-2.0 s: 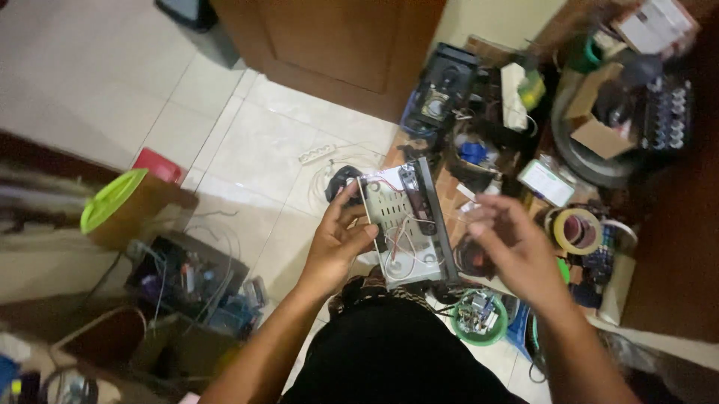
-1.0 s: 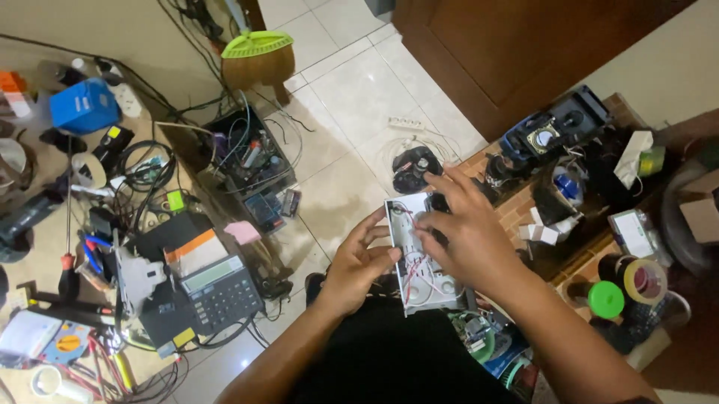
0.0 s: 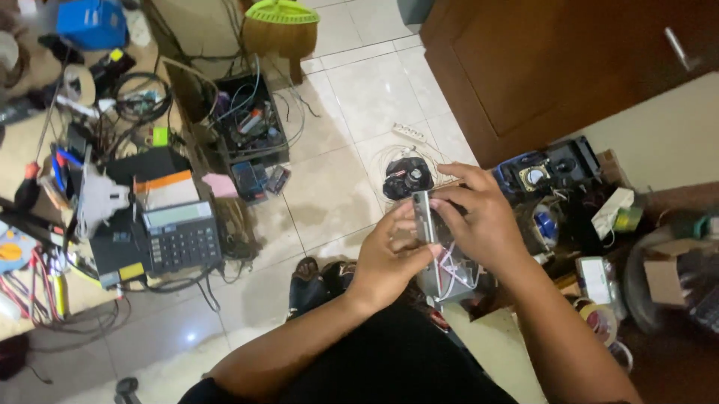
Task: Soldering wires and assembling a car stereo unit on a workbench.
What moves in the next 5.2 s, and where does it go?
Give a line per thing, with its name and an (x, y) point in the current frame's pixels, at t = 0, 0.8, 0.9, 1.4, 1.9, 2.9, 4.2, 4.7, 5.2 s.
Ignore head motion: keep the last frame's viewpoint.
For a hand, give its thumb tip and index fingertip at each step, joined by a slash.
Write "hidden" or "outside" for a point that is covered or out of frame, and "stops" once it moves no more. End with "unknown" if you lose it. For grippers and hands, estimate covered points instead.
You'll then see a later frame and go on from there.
open metal stereo chassis with black front panel and wires: (447, 260) (383, 295) (362, 304) (152, 383) outside outside outside outside outside
left hand: (438, 250)/(407, 203) (343, 293)/(326, 247) (323, 303)/(304, 257) outside/(96, 372) outside outside outside outside outside
right hand: (435, 203)/(433, 201) (407, 252)/(396, 238) (382, 261)/(367, 241) (105, 393)/(74, 369) outside outside outside (99, 379)/(112, 377) (89, 384)/(104, 382)

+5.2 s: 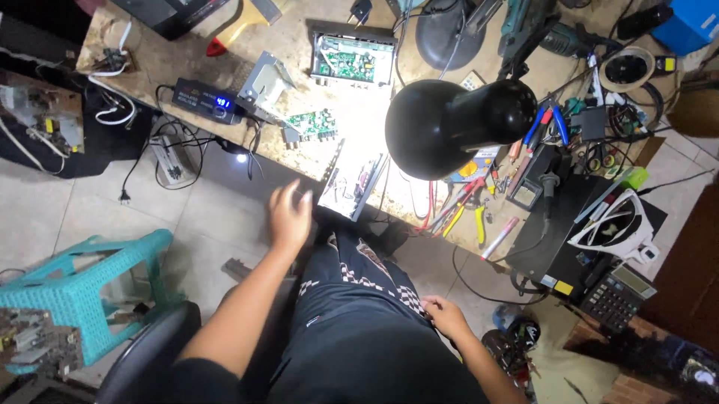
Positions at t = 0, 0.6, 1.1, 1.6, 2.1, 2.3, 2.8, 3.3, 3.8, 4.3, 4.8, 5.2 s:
open metal stereo chassis with black front panel and wires: (352, 182) (352, 182) (352, 182) (352, 182) (352, 182) (352, 182) (352, 182) (352, 182) (352, 182) (356, 183) (359, 207) (363, 206)
black office swivel chair: (169, 353) (234, 351) (248, 330) (261, 312) (264, 278) (264, 278) hidden hidden hidden hidden hidden hidden
left hand: (305, 200)/(298, 187) (141, 347)/(107, 365) unknown
right hand: (425, 304)/(421, 303) (437, 288)/(435, 292) (417, 281)/(423, 281) (416, 265)/(416, 271) (398, 296)/(400, 290) (397, 283)/(402, 288) (384, 282)/(392, 280) (385, 263)/(387, 266) (363, 272)/(368, 266) (369, 217)/(380, 203) (373, 227)/(380, 214) (379, 225)/(386, 209)

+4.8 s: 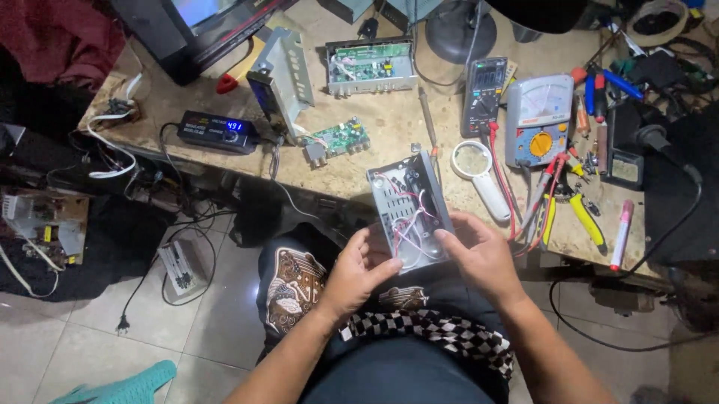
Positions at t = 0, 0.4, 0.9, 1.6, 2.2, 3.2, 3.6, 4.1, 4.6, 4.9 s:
open metal stereo chassis with black front panel and wires: (409, 213) (416, 203) (422, 249) (412, 208) (391, 179) (397, 169) stops
left hand: (402, 267)/(382, 224) (368, 258)/(360, 227) (358, 238)/(381, 235) (376, 229)/(373, 227) (382, 215)/(375, 216) (382, 216)/(382, 214) (389, 219)/(389, 216) (394, 220)/(392, 216) stops
right hand: (438, 232)/(442, 214) (449, 216)/(451, 193) (458, 237)/(440, 204) (432, 181)/(420, 174) (379, 147)/(371, 152) (405, 224)/(401, 217) (404, 228)/(392, 225) (395, 227)/(386, 223) (393, 244)/(386, 240) (406, 240)/(399, 234)

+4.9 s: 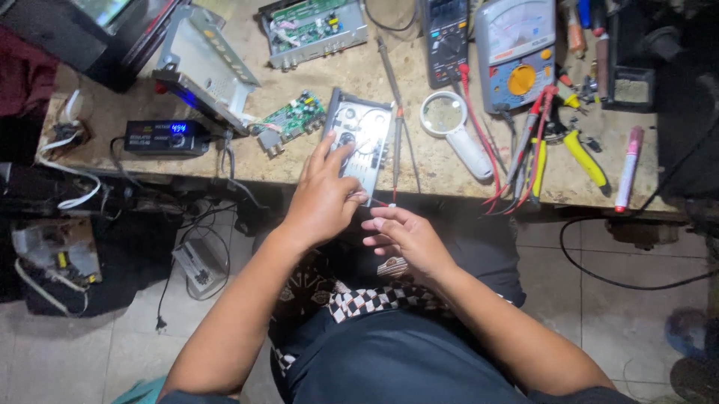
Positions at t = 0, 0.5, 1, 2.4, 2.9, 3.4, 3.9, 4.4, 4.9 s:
open metal stereo chassis with black front panel and wires: (358, 144) (354, 152) (354, 152) (346, 144) (344, 152) (344, 156) (342, 159) (357, 164) (347, 157)
green-handled long-nose pliers: hidden hidden hidden hidden hidden (667, 119) (403, 203) (379, 208) (377, 201)
left hand: (365, 198)/(357, 194) (369, 232)/(365, 225) (342, 222)/(311, 218) (376, 209)/(349, 190) (367, 215)/(344, 199) (364, 221)/(336, 204) (357, 226)/(338, 204) (353, 223)/(344, 205) (332, 211)/(334, 195)
right hand: (375, 220)/(372, 212) (493, 206)/(498, 184) outside unknown

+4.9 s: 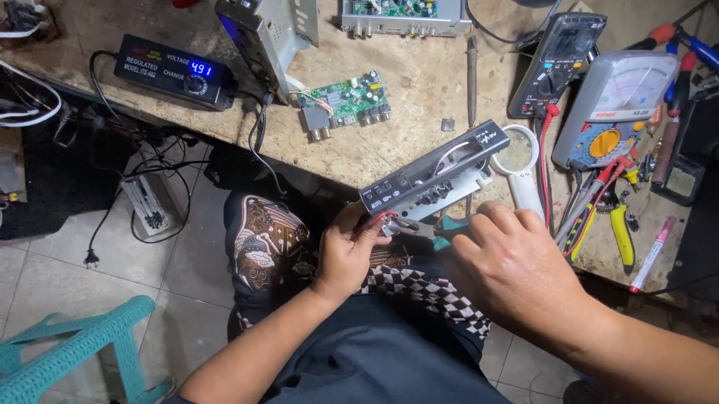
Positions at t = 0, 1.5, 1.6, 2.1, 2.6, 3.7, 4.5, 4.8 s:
open metal stereo chassis with black front panel and wires: (434, 177) (445, 185) (445, 187) (442, 180) (443, 182) (416, 168) (423, 164) (435, 171)
green-handled long-nose pliers: (443, 231) (441, 230) (441, 232) (436, 229) (436, 215) (533, 260) (454, 297) (479, 297)
left hand: (380, 222)/(384, 203) (376, 222)/(378, 204) (375, 226)/(379, 205) (376, 215)/(376, 208) (375, 208)/(382, 206) (363, 218)/(375, 222) (382, 221)/(395, 223) (385, 224)/(389, 220)
right hand: (446, 257)/(471, 259) (441, 259)/(475, 257) (443, 262)/(472, 255) (444, 253)/(471, 252) (449, 236)/(473, 236) (542, 282)/(533, 303) (468, 308)/(465, 342) (488, 320)/(497, 326)

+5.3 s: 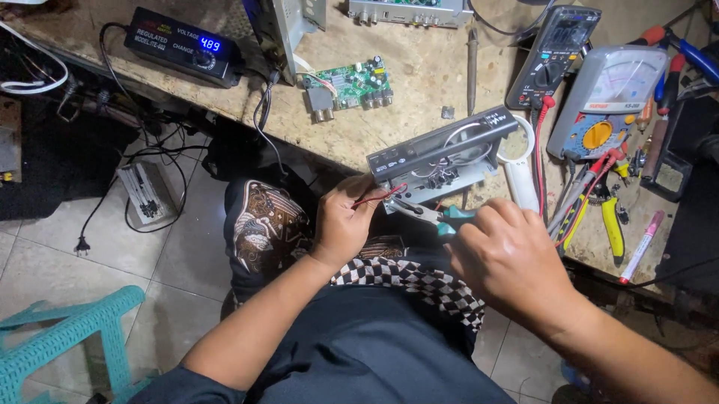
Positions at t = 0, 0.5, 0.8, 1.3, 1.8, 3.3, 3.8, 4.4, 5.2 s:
open metal stereo chassis with black front panel and wires: (442, 160) (450, 164) (455, 171) (443, 177) (444, 174) (450, 143) (447, 141) (446, 139) (454, 148)
green-handled long-nose pliers: (445, 220) (439, 221) (444, 224) (441, 219) (443, 210) (460, 191) (443, 179) (449, 180) (449, 189)
left hand: (382, 193)/(385, 183) (386, 202)/(385, 184) (381, 203)/(385, 186) (376, 200)/(381, 194) (373, 197)/(381, 196) (400, 203)/(383, 143) (397, 204)/(382, 146) (399, 205)/(381, 137) (403, 207)/(384, 136)
right hand: (448, 246)/(474, 244) (438, 252)/(466, 254) (474, 252)/(472, 241) (454, 247)/(471, 245) (456, 232)/(477, 233) (466, 221)/(488, 210) (454, 201)/(480, 202) (473, 211)/(476, 187) (456, 217)/(476, 210)

